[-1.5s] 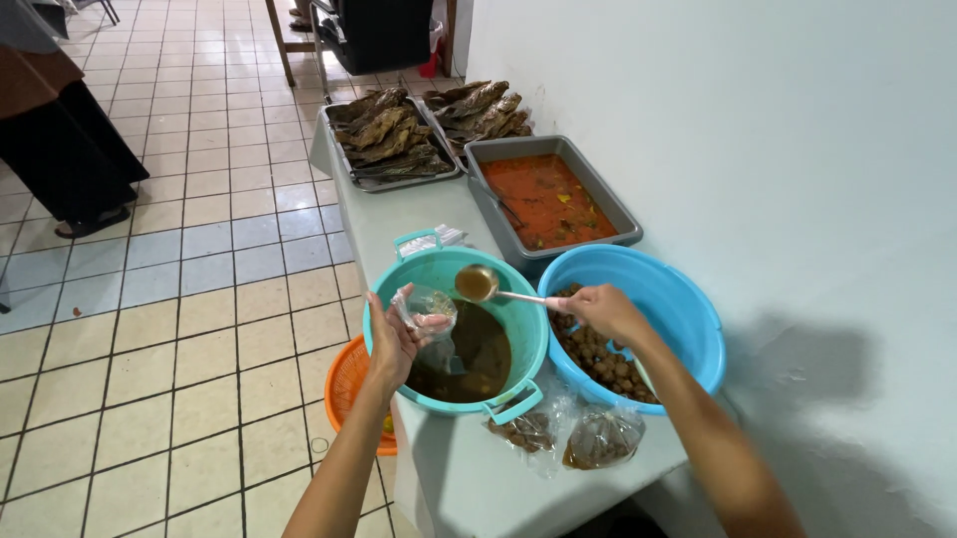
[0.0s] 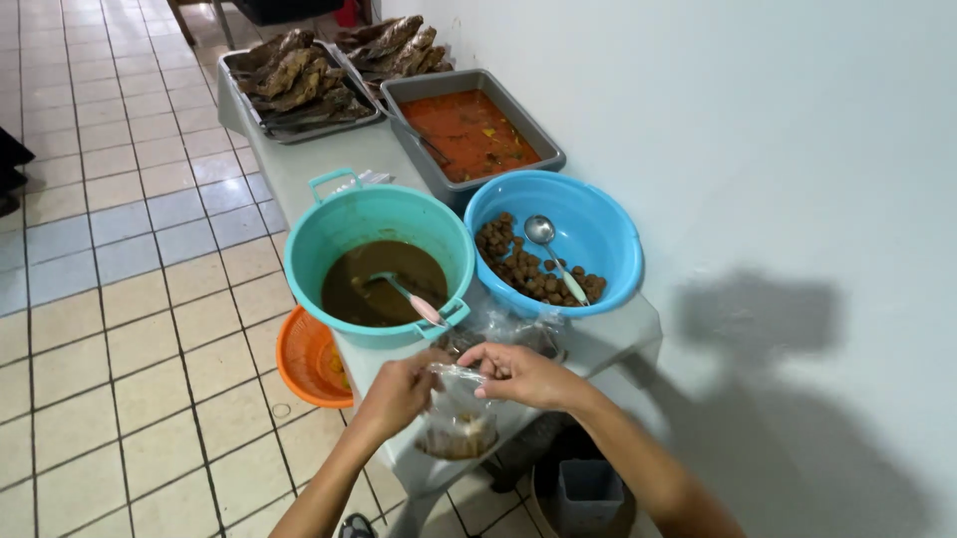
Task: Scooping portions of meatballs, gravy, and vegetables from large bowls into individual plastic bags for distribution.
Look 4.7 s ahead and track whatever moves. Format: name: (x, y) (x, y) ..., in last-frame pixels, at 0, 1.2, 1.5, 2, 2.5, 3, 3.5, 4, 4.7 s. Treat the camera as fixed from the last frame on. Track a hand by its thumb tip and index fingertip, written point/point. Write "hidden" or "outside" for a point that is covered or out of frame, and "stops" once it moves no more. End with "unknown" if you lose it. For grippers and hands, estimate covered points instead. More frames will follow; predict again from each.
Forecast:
clear bag of meatballs and gravy: (458, 418) (445, 401) (447, 402) (444, 476) (430, 464) (547, 382) (457, 405) (455, 415) (453, 422)
left hand: (433, 383)/(458, 374) (398, 382)/(402, 368) (431, 394)/(425, 350) (460, 407)/(468, 385) (479, 428)/(481, 423) (540, 408)/(542, 398) (448, 398)/(454, 387) (455, 405)/(452, 398) (455, 399)/(456, 395)
right hand: (473, 397)/(457, 371) (493, 370)/(480, 363) (446, 375)/(439, 362) (394, 437)/(355, 414) (494, 424)/(503, 411) (523, 418)/(508, 397) (446, 421)/(454, 386) (462, 397)/(477, 373) (461, 406)/(464, 403)

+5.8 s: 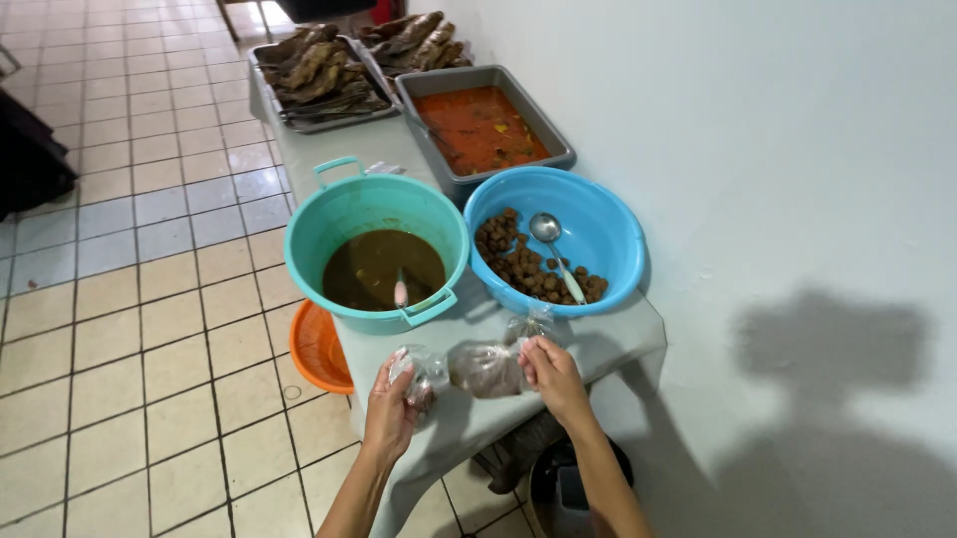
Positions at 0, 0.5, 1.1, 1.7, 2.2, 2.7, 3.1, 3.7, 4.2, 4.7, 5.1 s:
pink-handled metal ladle: (399, 287) (399, 287) (422, 271) (405, 280) (392, 248) (449, 216) (431, 215) (421, 194) (401, 262) (414, 199) (395, 192)
clear bag of meatballs and gravy: (487, 369) (440, 320) stops
clear bag of meatballs and gravy: (419, 378) (421, 401) (349, 380) (350, 385) (260, 253) (350, 248) (375, 256) (355, 247) (310, 237) (339, 246) (365, 245)
left hand: (409, 365)/(407, 351) (403, 393)/(420, 412) (346, 384)/(366, 374) (341, 370)/(347, 344) (229, 239)/(245, 210) (288, 215)/(340, 205) (326, 218)/(357, 223) (289, 206)/(335, 207) (230, 200)/(290, 197) (269, 203)/(325, 202) (297, 194)/(345, 199)
right hand: (527, 345)/(523, 363) (443, 345)/(435, 339) (426, 279)/(442, 286) (423, 287)/(440, 293) (420, 258)/(443, 274) (487, 225)/(520, 246) (478, 223)/(502, 248) (459, 242)/(469, 230) (422, 266)/(444, 280) (448, 206)/(477, 230) (440, 221)/(452, 225)

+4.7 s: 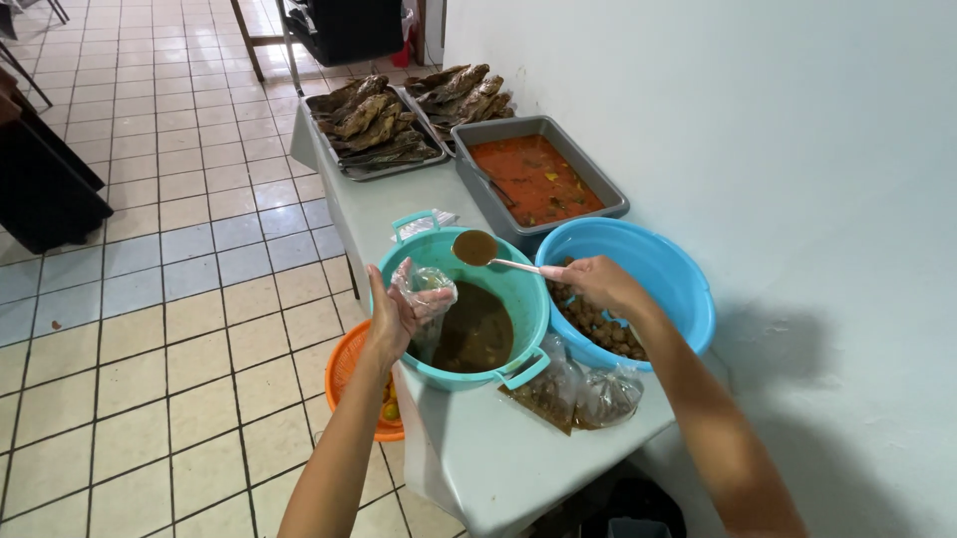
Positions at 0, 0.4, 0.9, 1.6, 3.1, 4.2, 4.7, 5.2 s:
pink-handled metal ladle: (510, 263) (505, 261) (505, 263) (508, 260) (464, 326) stops
clear bag of meatballs and gravy: (425, 306) (448, 304) (431, 295) (421, 303) (515, 420) (507, 453) (550, 455) (634, 473)
left hand: (365, 267)/(405, 260) (391, 257)/(423, 257) (369, 256)/(404, 252) (363, 266)/(408, 259) (470, 410)/(474, 400) (533, 421)/(533, 412) (572, 440)/(564, 431) (610, 441)/(614, 438)
right hand: (545, 270)/(571, 294) (550, 290)/(557, 292) (533, 295)/(544, 295) (549, 273)/(570, 299) (557, 402)/(553, 389) (536, 433)/(509, 394) (604, 470)/(602, 474) unknown

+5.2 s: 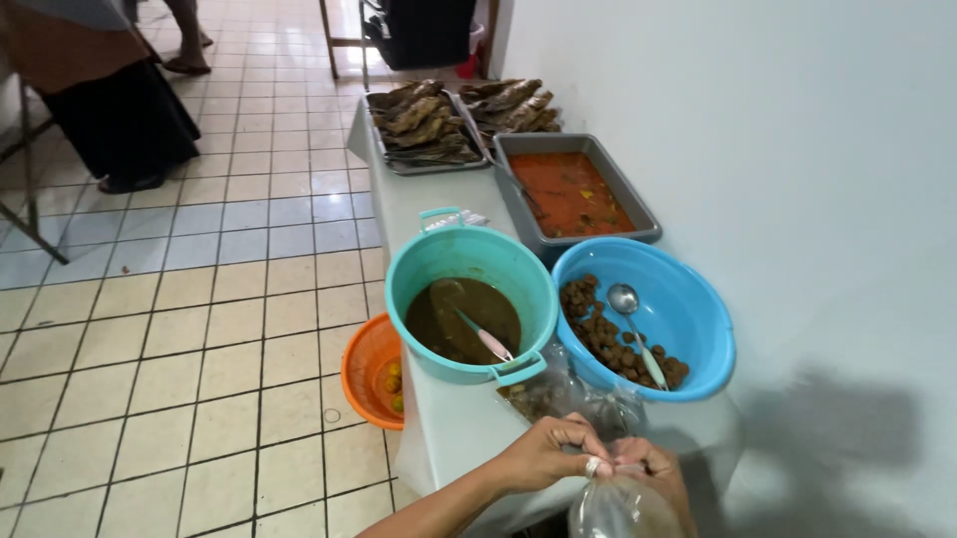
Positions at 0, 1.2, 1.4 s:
clear bag of meatballs and gravy: (621, 508) (497, 465) (494, 471)
left hand: (601, 470)/(605, 468) (506, 450)/(505, 452) (507, 440)/(504, 443)

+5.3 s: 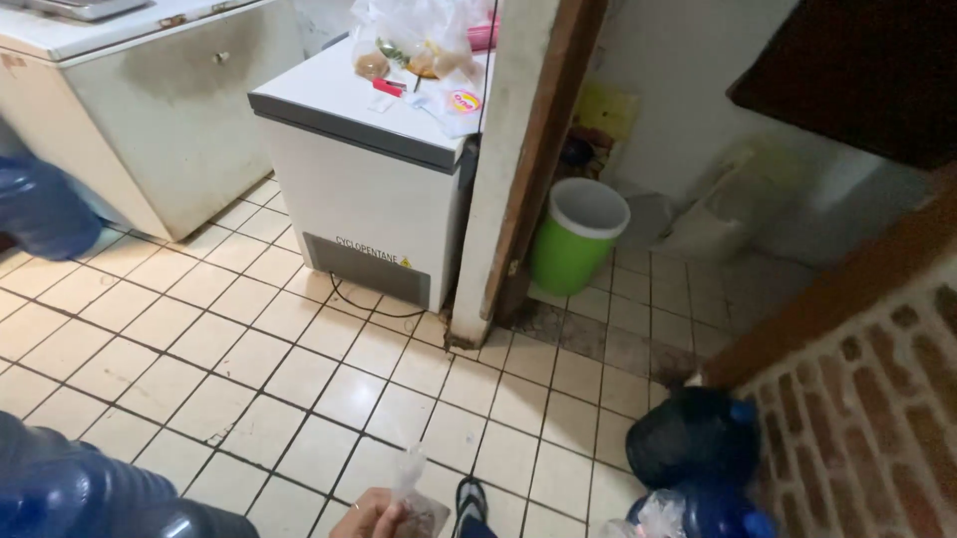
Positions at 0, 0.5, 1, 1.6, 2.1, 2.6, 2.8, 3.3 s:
clear bag of meatballs and gravy: hidden (409, 259) (328, 101) (313, 44) (313, 44) (332, 64) (331, 55) (331, 55)
clear bag of meatballs and gravy: (414, 508) hidden hidden (307, 79) (422, 43) (447, 99) (438, 78) (438, 78)
clear bag of meatballs and gravy: hidden (443, 279) (359, 125) (337, 81) stops

